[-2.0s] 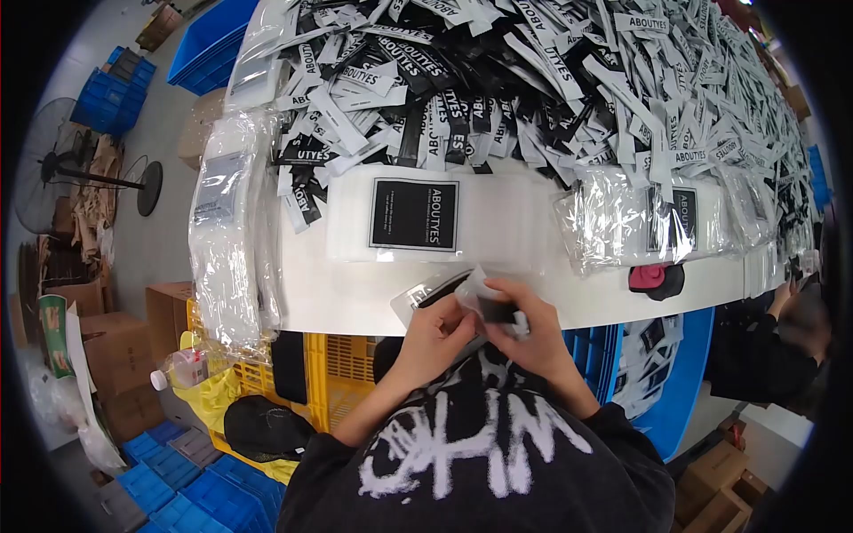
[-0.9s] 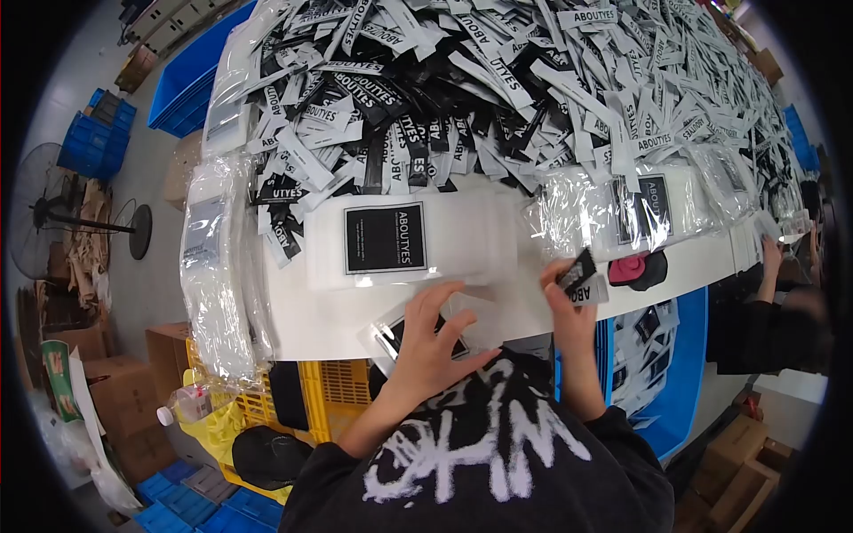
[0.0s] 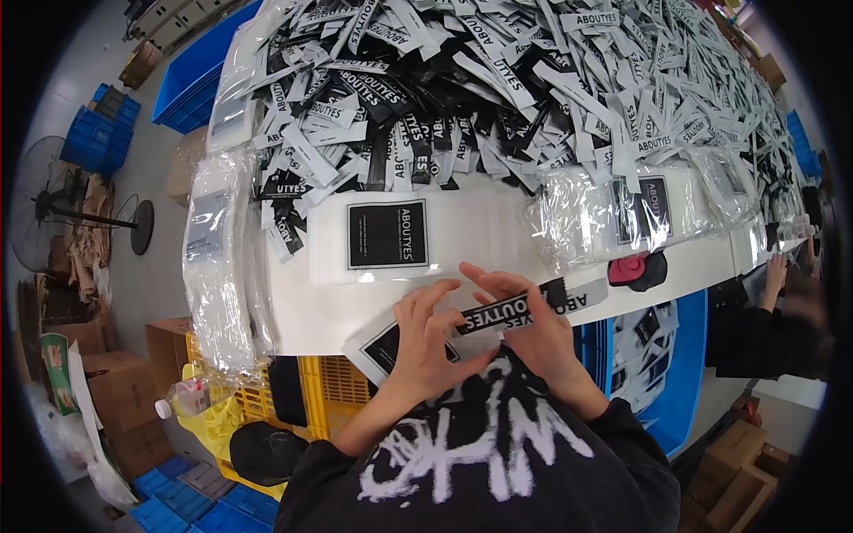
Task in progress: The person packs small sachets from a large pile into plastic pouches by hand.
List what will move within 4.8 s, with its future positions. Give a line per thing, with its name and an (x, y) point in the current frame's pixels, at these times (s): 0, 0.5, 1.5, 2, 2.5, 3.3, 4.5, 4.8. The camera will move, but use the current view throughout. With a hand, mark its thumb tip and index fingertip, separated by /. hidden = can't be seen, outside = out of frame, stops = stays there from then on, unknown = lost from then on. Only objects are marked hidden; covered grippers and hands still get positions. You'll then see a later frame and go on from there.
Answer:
frosted plastic pouch with black label: (416, 341) (433, 337) (450, 357) (461, 360) (466, 339) hidden hidden hidden
frosted plastic pouch with black label: (407, 235) (407, 235) (407, 235) (407, 235) (407, 235) (407, 235) (419, 266) (434, 282)
pair of black and white sachets: (526, 306) (520, 304) (474, 337) (461, 362) hidden hidden hidden hidden
pair of black and white sachets: hidden hidden hidden hidden hidden hidden (546, 313) (502, 303)
left hand: (486, 346)/(462, 315) (484, 352)/(451, 286) (446, 331)/(446, 325) (461, 336)/(457, 332) (476, 332)/(474, 323) (454, 282)/(450, 242) (441, 312)/(445, 284) (469, 343)/(476, 313)
right hand: (531, 281)/(474, 278) (485, 307)/(470, 293) (507, 321)/(496, 301) (493, 353)/(491, 348) (495, 343)/(487, 329) (449, 171)/(428, 162) (518, 302)/(519, 301) (487, 310)/(492, 301)

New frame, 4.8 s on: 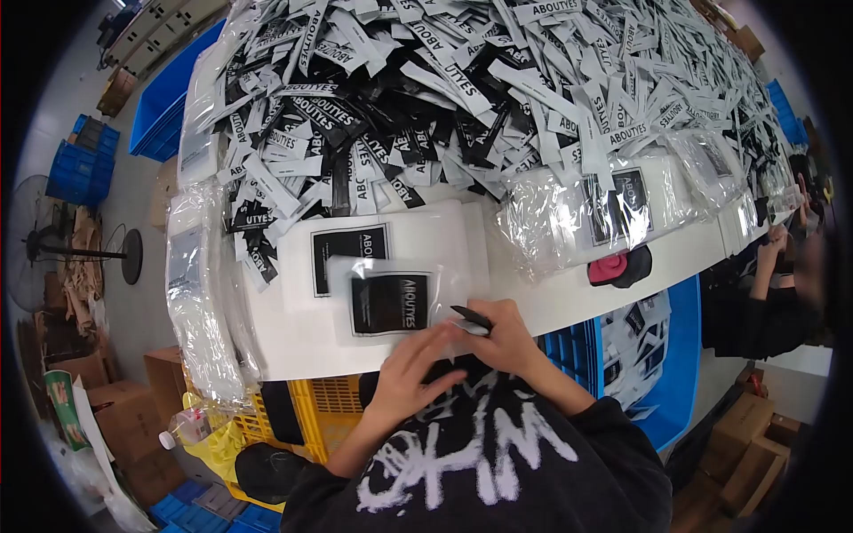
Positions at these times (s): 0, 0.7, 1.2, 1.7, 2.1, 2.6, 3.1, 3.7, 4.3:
frosted plastic pouch with black label: (404, 302) (382, 336) (418, 337) (418, 349) (426, 353) (429, 383) (445, 358) hidden hidden
pair of black and white sachets: (472, 320) (427, 353) (501, 325) (497, 316) (433, 346) (430, 379) hidden hidden hidden
left hand: (443, 361)/(445, 332) (426, 342)/(420, 324) (475, 362)/(462, 310) (459, 354)/(419, 291) (405, 335)/(406, 327) (428, 350)/(428, 344) (450, 352)/(449, 344) (430, 302)/(416, 261) (418, 304)/(405, 265)
right hand: (457, 328)/(462, 319) (445, 343)/(420, 307) (466, 334)/(476, 318) (466, 327)/(459, 300) (459, 330)/(450, 326) (458, 370)/(460, 376) (464, 359)/(461, 352) (524, 179)/(518, 164) (321, 188)/(347, 172)

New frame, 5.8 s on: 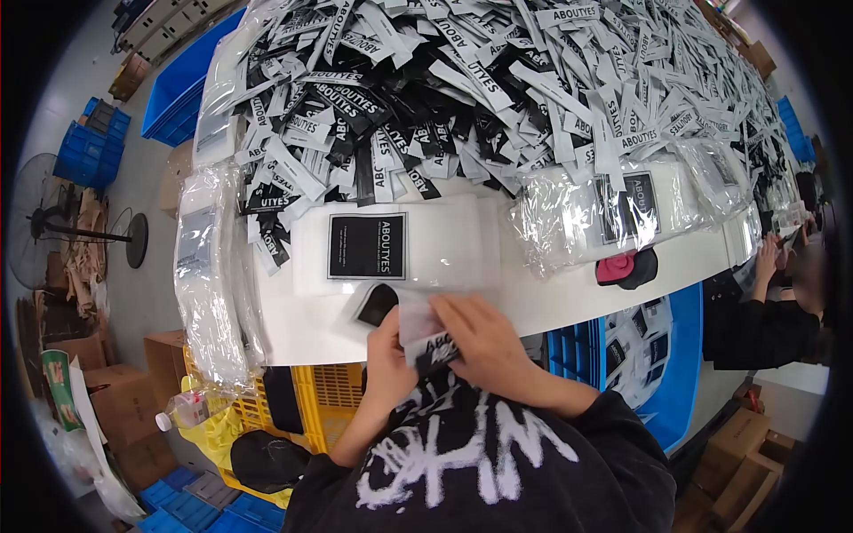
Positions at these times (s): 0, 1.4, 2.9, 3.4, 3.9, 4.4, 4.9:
frosted plastic pouch with black label: (400, 317) (430, 364) (439, 349) (490, 337) hidden hidden hidden
pair of black and white sachets: (436, 350) (486, 309) (443, 355) hidden hidden hidden hidden
left hand: (434, 333)/(435, 318) (414, 323)/(419, 318) (426, 334)/(420, 325) (481, 334)/(484, 327) (446, 295)/(450, 250) (434, 303)/(433, 256) (417, 292)/(410, 264)
right hand: (453, 347)/(439, 302) (481, 302)/(492, 260) (468, 340)/(457, 330) (516, 338)/(498, 320) (449, 225)/(424, 212) (370, 174)/(361, 170) (543, 258)/(549, 249)

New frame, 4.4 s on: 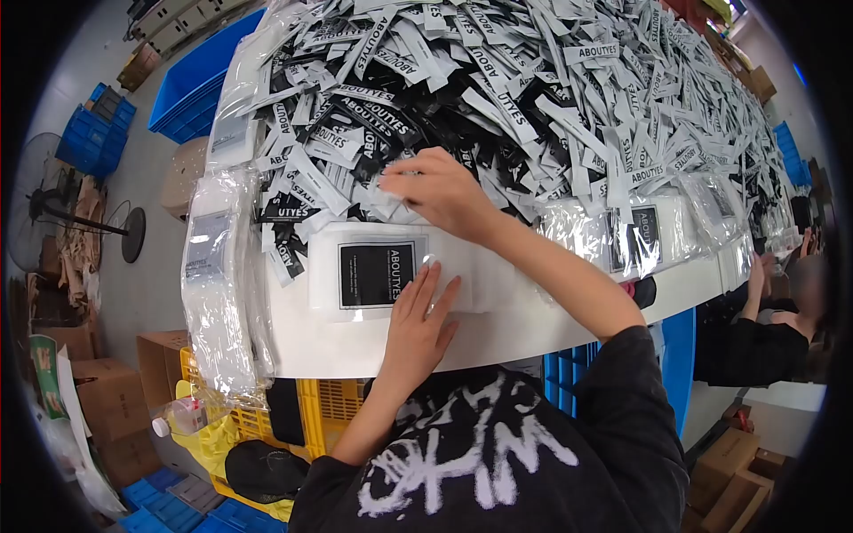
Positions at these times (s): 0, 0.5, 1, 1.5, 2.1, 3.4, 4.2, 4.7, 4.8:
frosted plastic pouch with black label: (395, 273) (396, 278) (436, 313) (423, 303) (393, 332) (429, 351) (445, 363) (448, 351) (465, 353)
pair of black and white sachets: hidden (592, 299) (537, 330) (495, 343) (468, 343) (548, 342) (557, 323) (552, 331) (557, 322)
left hand: (451, 323)/(455, 279) (437, 312)/(433, 285) (473, 361)/(491, 334) (452, 352)/(451, 337) (442, 329)/(438, 324) (507, 365)/(500, 300) (496, 377)/(482, 348) (499, 378)/(491, 324) (485, 348)/(466, 307)
right hand: (402, 195)/(394, 190) (561, 285)/(566, 277) (511, 325)/(507, 337) (482, 350)/(479, 311) (467, 349)/(458, 330) (503, 344)/(497, 341) (531, 332)/(495, 340) (503, 338)/(495, 322) (511, 331)/(510, 323)

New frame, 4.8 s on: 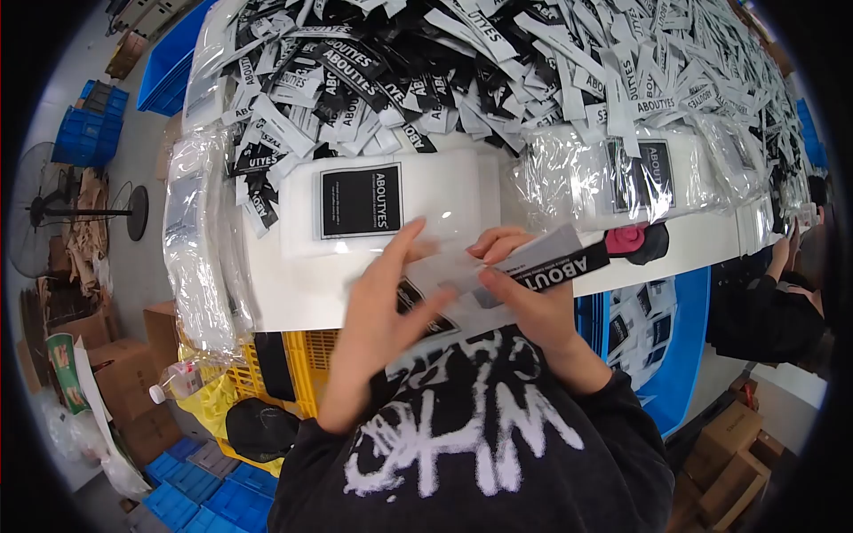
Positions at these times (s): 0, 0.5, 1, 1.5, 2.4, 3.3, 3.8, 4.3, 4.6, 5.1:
frosted plastic pouch with black label: (440, 301) (491, 299) (456, 343) (441, 355) (475, 292) hidden hidden hidden hidden hidden
frosted plastic pouch with black label: (382, 200) (382, 200) (382, 200) (382, 200) (382, 200) (382, 200) (382, 200) (382, 200) (387, 207) (386, 225)
pair of black and white sachets: (540, 266) (560, 263) (487, 321) hidden hidden hidden hidden hidden hidden hidden
pair of black and white sachets: hidden hidden hidden hidden hidden hidden (283, 108) (456, 175) (552, 245) (541, 263)
left hand: (455, 295)/(429, 246) (473, 266)/(475, 262) (438, 313)/(440, 308) (433, 337)/(417, 338) (445, 296)/(445, 283) (418, 240)/(400, 195) (421, 238)/(395, 200) (409, 245)/(400, 201) (404, 246)/(398, 201) (389, 266)/(395, 232)
right hand: (482, 276)/(480, 266) (553, 245)/(535, 245) (514, 299)/(508, 276) (456, 328)/(462, 334) (466, 299)/(462, 285) (408, 162)/(402, 137) (283, 129)/(295, 112) (414, 188)/(433, 145) (535, 220)/(531, 232) (513, 242)/(504, 268)

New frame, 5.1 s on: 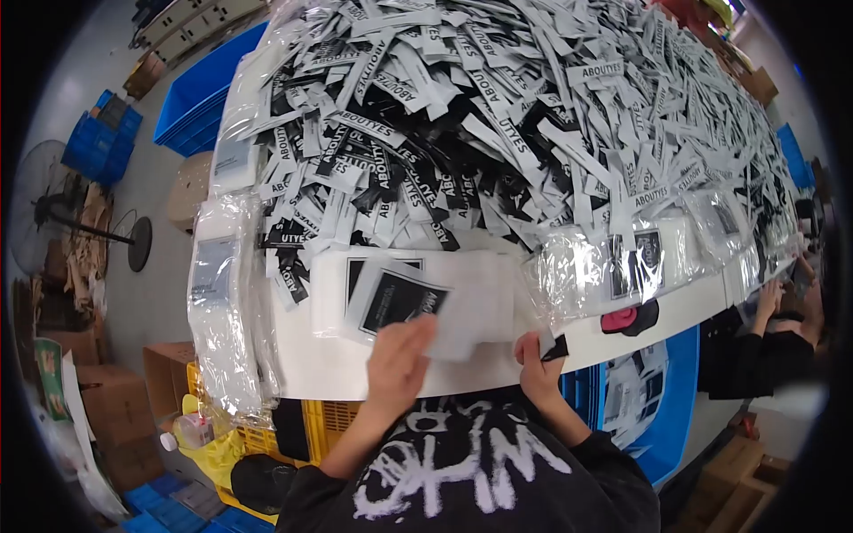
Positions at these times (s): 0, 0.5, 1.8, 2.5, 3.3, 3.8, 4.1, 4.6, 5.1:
frosted plastic pouch with black label: (413, 310) (397, 341) (417, 366) (417, 374) (434, 377) (450, 369) (495, 375) hidden hidden
pair of black and white sachets: (550, 346) (432, 373) (573, 325) (504, 332) (446, 372) hidden hidden hidden hidden
left hand: (422, 352)/(432, 326) (421, 368)/(415, 351) (473, 370)/(454, 329) (468, 385)/(441, 351) (422, 360)/(426, 354) (455, 360)/(456, 350) (482, 371)/(490, 360) (452, 337)/(448, 303) (445, 343)/(437, 308)
right hand: (527, 330)/(518, 352) (433, 380)/(428, 360) (571, 317)/(557, 306) (550, 301)/(520, 300) (477, 370)/(471, 368) (472, 368)/(464, 360) (516, 367)/(511, 356) (432, 271)/(424, 260) (390, 253)/(375, 239)

